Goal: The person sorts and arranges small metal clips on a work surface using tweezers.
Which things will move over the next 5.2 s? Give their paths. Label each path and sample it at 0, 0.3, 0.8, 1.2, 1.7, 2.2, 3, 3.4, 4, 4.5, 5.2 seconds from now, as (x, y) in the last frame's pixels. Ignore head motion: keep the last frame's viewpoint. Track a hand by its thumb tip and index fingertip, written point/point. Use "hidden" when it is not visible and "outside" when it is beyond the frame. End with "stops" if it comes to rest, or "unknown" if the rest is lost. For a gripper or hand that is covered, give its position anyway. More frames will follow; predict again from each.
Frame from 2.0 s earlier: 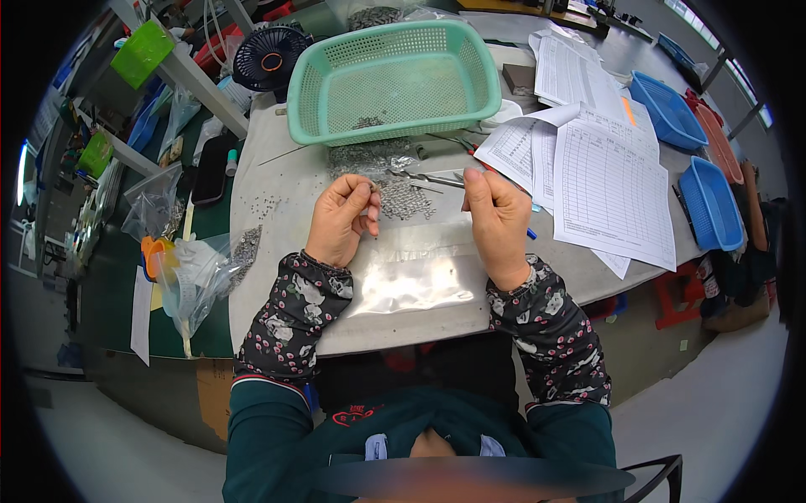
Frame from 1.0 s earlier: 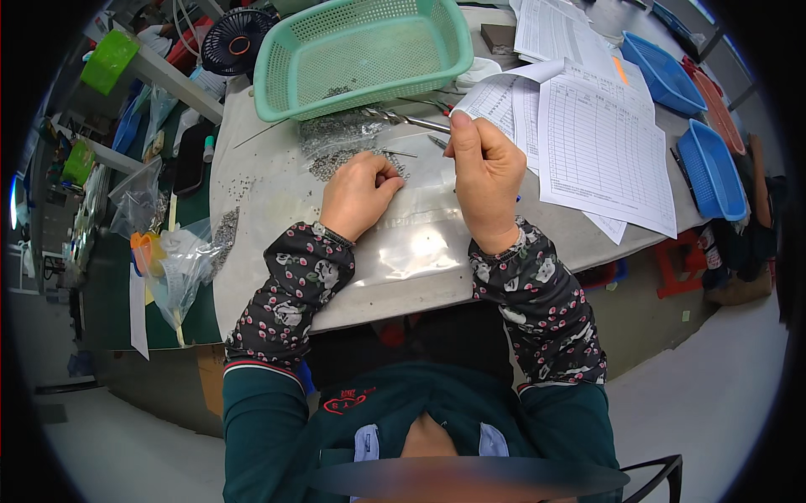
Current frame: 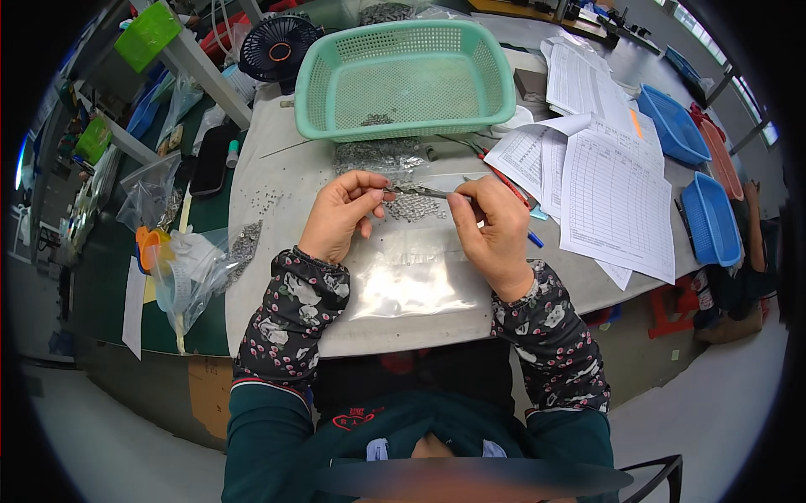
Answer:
metal twist drill bit: (428, 192) (429, 192) (437, 194) (447, 196) (447, 195) (444, 195) (520, 171) (521, 174) (522, 178) (454, 192) (429, 195)
small metal clip: hidden hidden hidden hidden hidden hidden hidden (477, 225) (441, 211) (404, 199) (380, 195)
left hand: (380, 191)/(386, 183) (376, 190)/(382, 182) (381, 188)/(384, 189) (390, 187)/(393, 187) (385, 182)/(388, 183) (383, 185)/(386, 183) (399, 105)/(386, 104) (468, 223)/(468, 216) (472, 226)/(471, 219) (397, 201)/(398, 191) (371, 193)/(382, 189)
right hand: (452, 198)/(462, 200) (453, 199)/(462, 201) (460, 202)/(469, 203) (469, 202)/(480, 206) (470, 202)/(481, 211) (473, 193)/(485, 222) (558, 175)/(539, 210) unknown

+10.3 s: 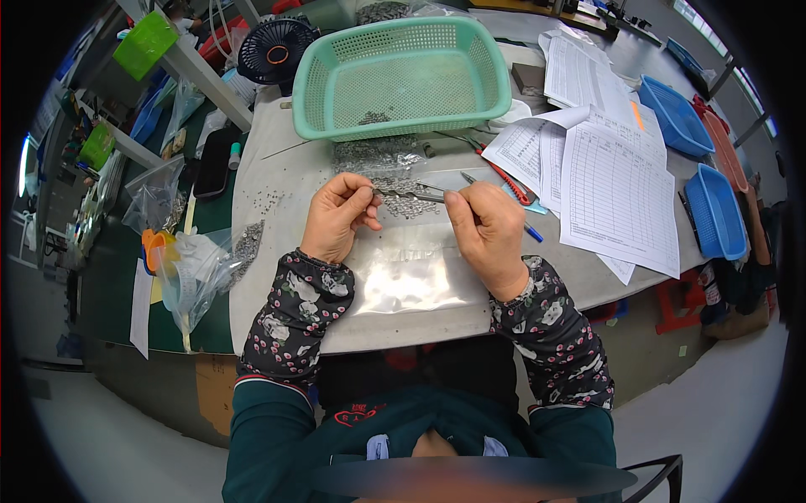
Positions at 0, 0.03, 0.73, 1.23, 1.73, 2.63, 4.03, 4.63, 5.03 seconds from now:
metal twist drill bit: (419, 195) (419, 195) (432, 178) (409, 190) (414, 206) (367, 148) hidden (356, 158) (352, 160)
small metal clip: (374, 191) (374, 191) (349, 185) hidden hidden hidden hidden hidden hidden
left hand: (366, 188)/(370, 185) (366, 188)/(371, 186) (341, 181)/(347, 183) (289, 99)/(280, 89) (215, 278)/(196, 255) (201, 139)/(207, 124) (207, 137)/(210, 124) (181, 151)/(184, 137) (176, 170)/(183, 154)
right hand: (448, 196)/(460, 209) (448, 196)/(461, 209) (469, 167)/(464, 213) (450, 184)/(450, 225) (433, 206)/(452, 221) (385, 145)/(392, 150) unknown

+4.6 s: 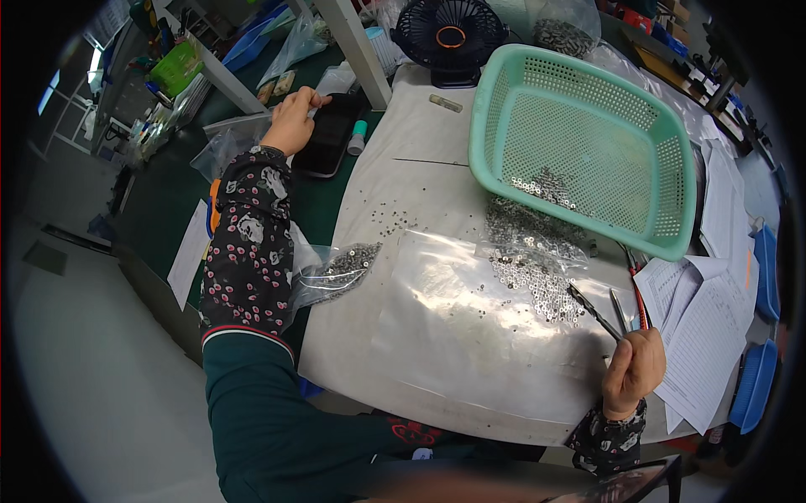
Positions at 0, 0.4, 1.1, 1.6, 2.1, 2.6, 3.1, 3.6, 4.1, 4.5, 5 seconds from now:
metal twist drill bit: (600, 318) (598, 323) (656, 325) (647, 400) (659, 402) (658, 428) (613, 434) stops
small metal clip: hidden hidden hidden hidden hidden (585, 408) (563, 370) (563, 375) (567, 379) (566, 376) (565, 371)
left hand: (304, 121)/(314, 103) (291, 148)/(308, 130) (337, 188)/(335, 162) (594, 422)/(605, 417) (620, 406)/(627, 403) (579, 409)/(584, 405) (552, 369)/(558, 368) (556, 374)/(561, 372) (562, 380)/(569, 376) (561, 375)/(567, 373) (563, 371)/(560, 369)
right hand: (623, 336)/(624, 342) (624, 340)/(623, 347) (682, 346)/(675, 337) (680, 383)/(674, 378) (692, 387)/(686, 383) (675, 428)/(676, 418) (623, 438)/(634, 437) (615, 433)/(624, 432) (618, 436)/(626, 437) (617, 438)/(625, 440) (623, 431)/(631, 430)

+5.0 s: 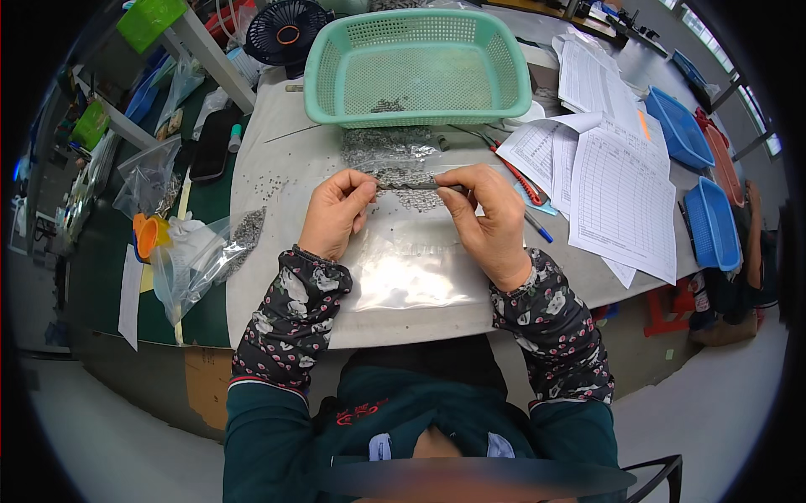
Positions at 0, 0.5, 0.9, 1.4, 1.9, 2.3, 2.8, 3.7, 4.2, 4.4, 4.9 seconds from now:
metal twist drill bit: (418, 186) (422, 187) (429, 190) (432, 178) (428, 184) (430, 187) (444, 173) (483, 170) (467, 165) (451, 170) (444, 168)
left hand: (371, 183)/(372, 186) (374, 181)/(375, 184) (380, 183)/(380, 186) (374, 176)/(380, 180) (376, 178)/(378, 179) (380, 181)/(381, 183) (382, 180)/(387, 184) (421, 202)/(417, 197) (411, 194)/(410, 187) (392, 177)/(395, 175) (384, 171)/(393, 169)
right hand: (442, 188)/(445, 179) (440, 194)/(451, 189) (447, 190)/(466, 197) (456, 184)/(465, 180) (449, 191)/(460, 186) (450, 189)/(465, 193) (477, 168)/(490, 190) (499, 169)/(512, 181) (486, 165)/(501, 177) (475, 169)/(485, 173) (470, 166)/(478, 168)

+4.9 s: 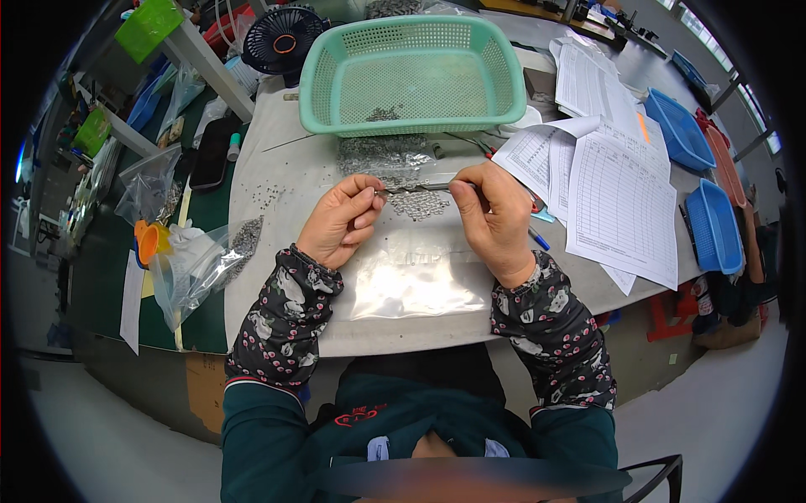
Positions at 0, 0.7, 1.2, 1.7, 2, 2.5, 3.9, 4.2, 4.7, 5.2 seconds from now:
metal twist drill bit: (426, 187) (424, 191) (421, 194) (424, 197) (427, 192) (422, 192) (462, 185) (452, 184) (424, 188) (422, 185)
left hand: (368, 189)/(378, 186) (371, 186)/(379, 191) (372, 187)/(378, 191) (376, 188)/(380, 193) (376, 188)/(381, 193) (370, 185)/(374, 191) (405, 214)/(399, 210) (402, 216)/(399, 210) (378, 197)/(381, 197) (367, 184)/(376, 188)
right hand: (451, 184)/(460, 186) (442, 196)/(453, 190) (438, 203)/(451, 194) (442, 198)/(466, 205) (447, 193)/(464, 199) (442, 196)/(453, 192) (484, 182)/(496, 203) (473, 181)/(487, 202) (447, 185)/(461, 196) (446, 183)/(458, 190)

